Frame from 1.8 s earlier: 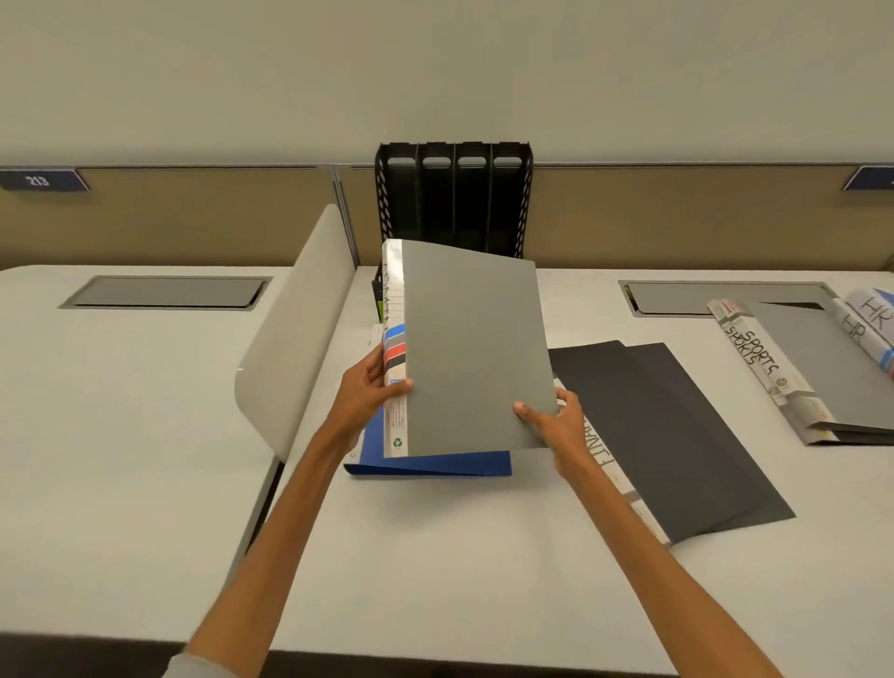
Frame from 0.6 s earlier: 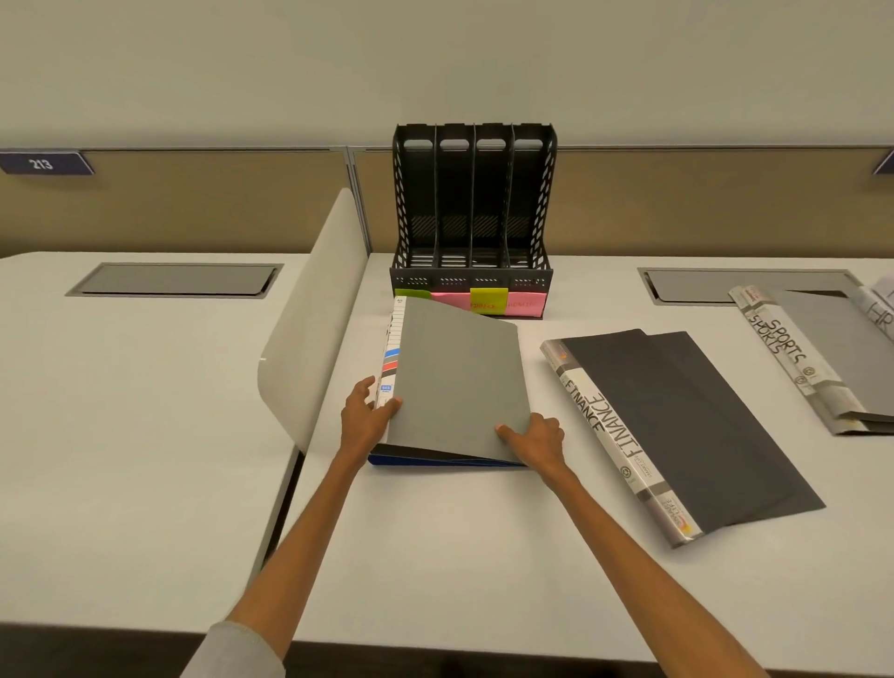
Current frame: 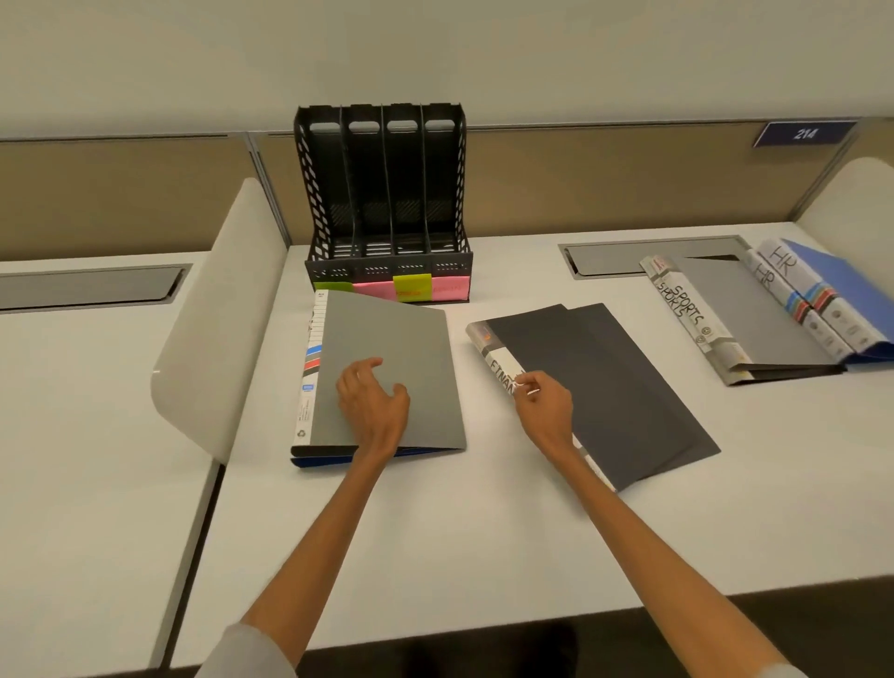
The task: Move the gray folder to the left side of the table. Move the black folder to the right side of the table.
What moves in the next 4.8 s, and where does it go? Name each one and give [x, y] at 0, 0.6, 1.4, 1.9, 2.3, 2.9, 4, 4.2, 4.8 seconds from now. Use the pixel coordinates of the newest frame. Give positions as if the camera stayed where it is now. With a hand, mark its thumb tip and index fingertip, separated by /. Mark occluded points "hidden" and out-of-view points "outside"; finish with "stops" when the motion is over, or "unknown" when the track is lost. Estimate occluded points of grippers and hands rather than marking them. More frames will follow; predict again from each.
black FINANCE folder: [580, 391] [581, 394] [593, 390] [603, 383] [579, 378] [601, 337] [653, 315] [649, 330] [642, 339]
black FINANCE folder: [643, 380] [645, 358] [650, 360] [655, 351] [630, 362] [543, 383] stops
left hand: [398, 387]/[380, 362] [570, 410]/[542, 409] [545, 401]/[526, 391] [548, 393]/[529, 382] [526, 380]/[510, 375] [559, 344]/[542, 336] [611, 338]/[595, 324] [604, 362]/[587, 344] [549, 370]/[527, 348]
right hand: [524, 390]/[517, 385] [629, 397]/[658, 392] [654, 380]/[671, 390] [662, 375]/[674, 371] [634, 384]/[645, 396] [635, 358]/[637, 359] [687, 330]/[705, 328] [678, 346]/[696, 332] [629, 365]/[629, 358]

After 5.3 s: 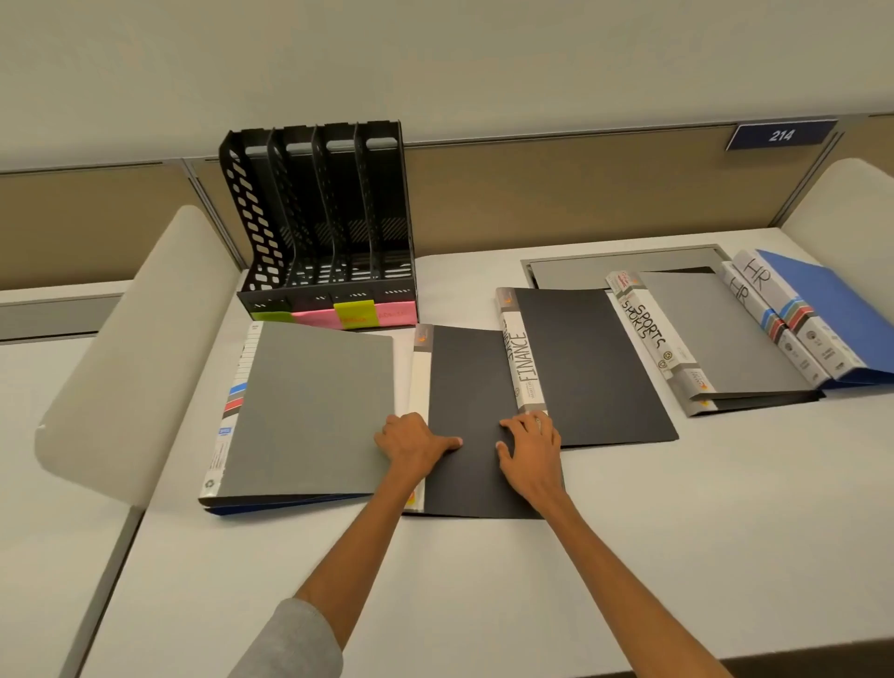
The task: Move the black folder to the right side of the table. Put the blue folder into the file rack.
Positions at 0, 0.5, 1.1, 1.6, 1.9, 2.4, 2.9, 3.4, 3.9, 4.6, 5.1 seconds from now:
black FINANCE folder: [475, 419] [474, 415] [428, 327] [459, 321] [515, 341] [576, 353] [587, 366] stops
left hand: [461, 435]/[415, 430] [446, 428]/[417, 413] [411, 375]/[387, 345] [467, 362]/[432, 335] [491, 357]/[463, 336] [554, 392]/[532, 356] [559, 420]/[524, 368] [555, 416]/[530, 383] [566, 411]/[554, 376] [672, 383]/[667, 371] [812, 342]/[792, 336]
right hand: [499, 442]/[504, 421] [487, 439]/[499, 415] [445, 397]/[451, 396] [457, 401]/[446, 409] [544, 380]/[570, 381] [618, 367]/[645, 356] [616, 400]/[642, 382] [619, 403]/[641, 386] [641, 408]/[658, 395] [759, 383]/[784, 377] [884, 351]/outside

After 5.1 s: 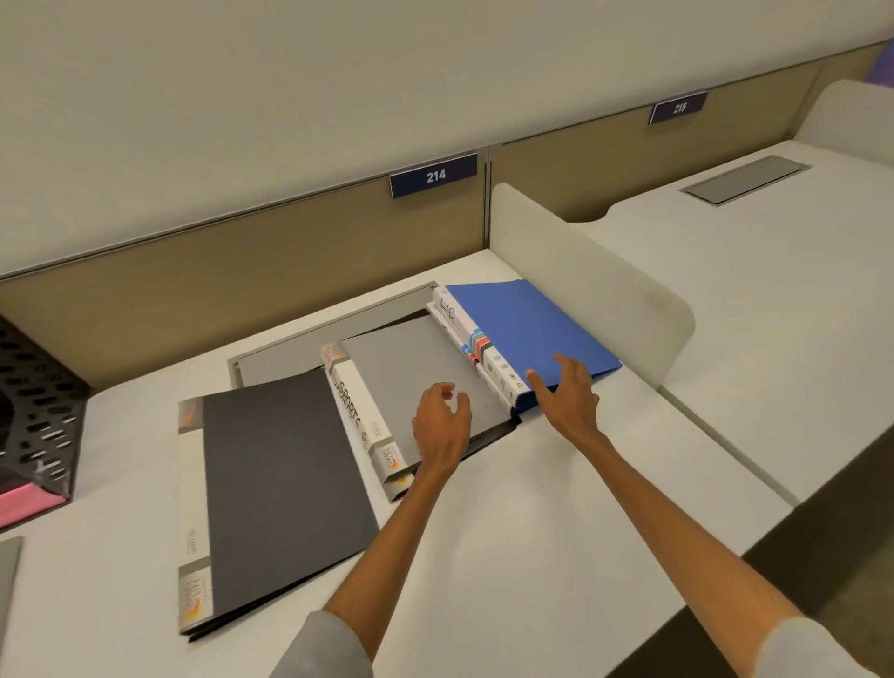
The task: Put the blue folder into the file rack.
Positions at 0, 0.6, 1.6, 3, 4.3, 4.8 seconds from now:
blue HR folder with wide spine: [524, 335] [527, 335] [496, 343] outside outside outside
left hand: [462, 391]/[453, 386] [521, 355]/[478, 360] [500, 392]/[471, 387] [47, 548]/outside outside outside
right hand: [531, 374]/[554, 358] [560, 344]/[577, 337] [527, 371]/[541, 361] outside outside outside

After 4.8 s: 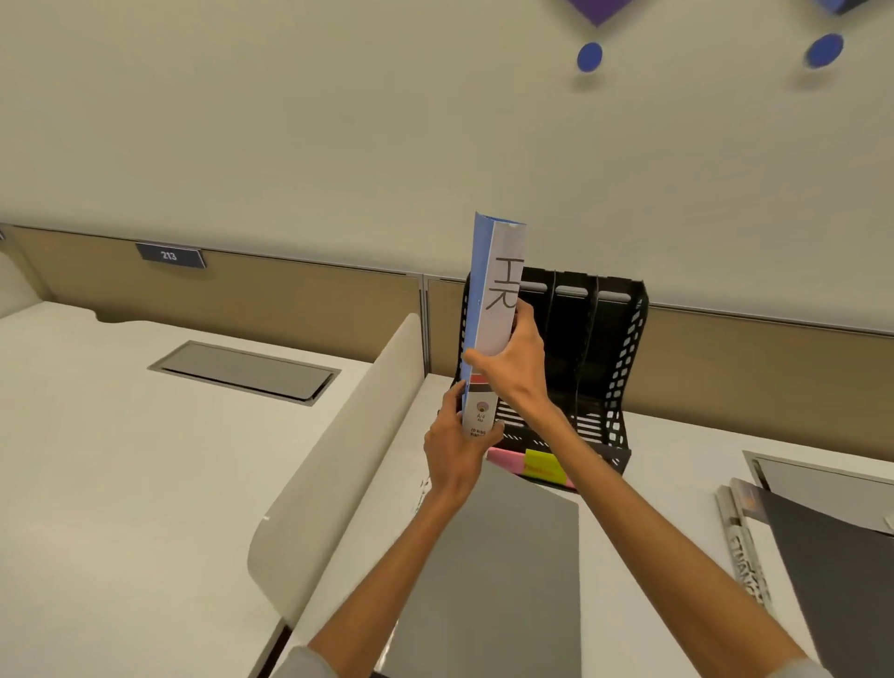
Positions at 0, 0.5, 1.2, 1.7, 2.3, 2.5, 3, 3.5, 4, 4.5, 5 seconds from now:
left hand: [504, 421]/[462, 382] [486, 401]/[453, 378] [465, 411]/[439, 395] [467, 408]/[449, 391] [463, 413]/[447, 398] [463, 411]/[446, 399] [465, 408]/[444, 390] [463, 407]/[441, 390] [455, 411]/[449, 394] [473, 406]/[430, 389] [466, 405]/[443, 401]
right hand: [460, 347]/[505, 298] [449, 341]/[491, 298] [438, 352]/[479, 295] [443, 348]/[489, 306] [436, 343]/[479, 307] [438, 345]/[484, 305] [443, 321]/[478, 241] [446, 310]/[459, 232] [453, 319]/[467, 255] [454, 326]/[470, 268] [447, 306]/[461, 269]

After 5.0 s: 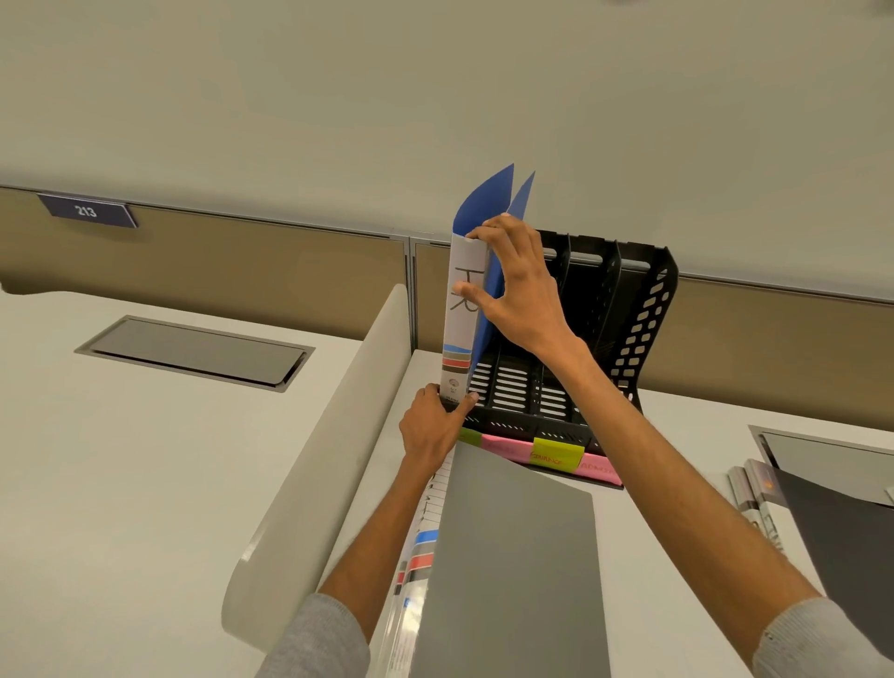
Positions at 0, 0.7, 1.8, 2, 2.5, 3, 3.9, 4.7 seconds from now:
blue HR folder with wide spine: [475, 291] [474, 319] [446, 313] stops
left hand: [471, 393]/[442, 387] [473, 419]/[445, 402] [662, 533]/[652, 504] [725, 552]/[719, 524] outside outside outside outside
right hand: [457, 283]/[473, 235] [467, 316]/[461, 280] [764, 517]/[755, 502] [849, 554]/[831, 541] outside outside outside outside

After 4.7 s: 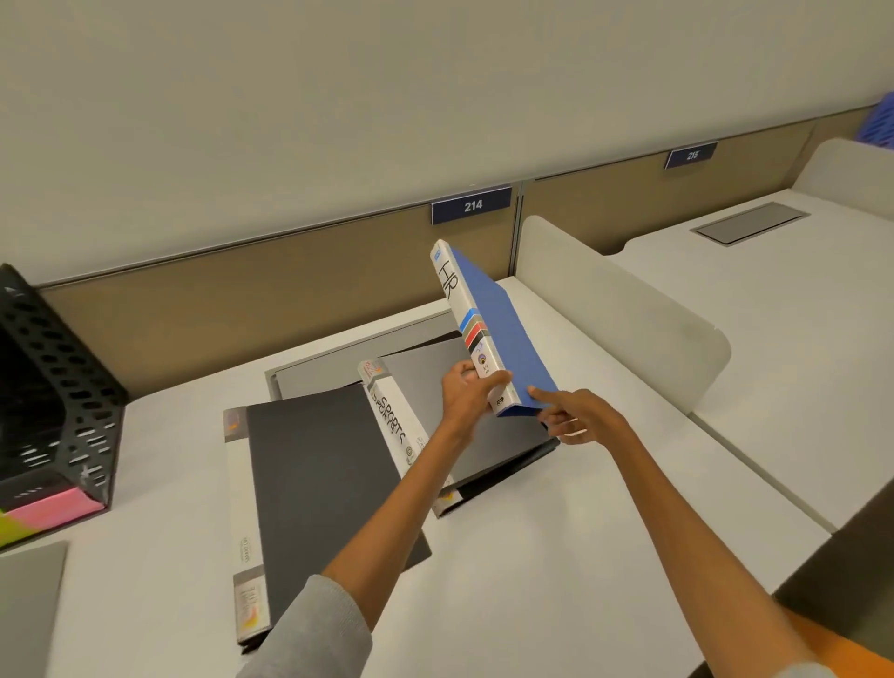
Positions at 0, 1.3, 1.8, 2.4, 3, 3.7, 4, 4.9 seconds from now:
blue HR folder with narrow spine: [492, 333] [94, 330] outside outside outside outside outside outside
left hand: [510, 373]/[488, 366] [91, 482]/[33, 452] outside outside outside outside outside outside
right hand: [529, 390]/[542, 419] outside outside outside outside outside outside outside

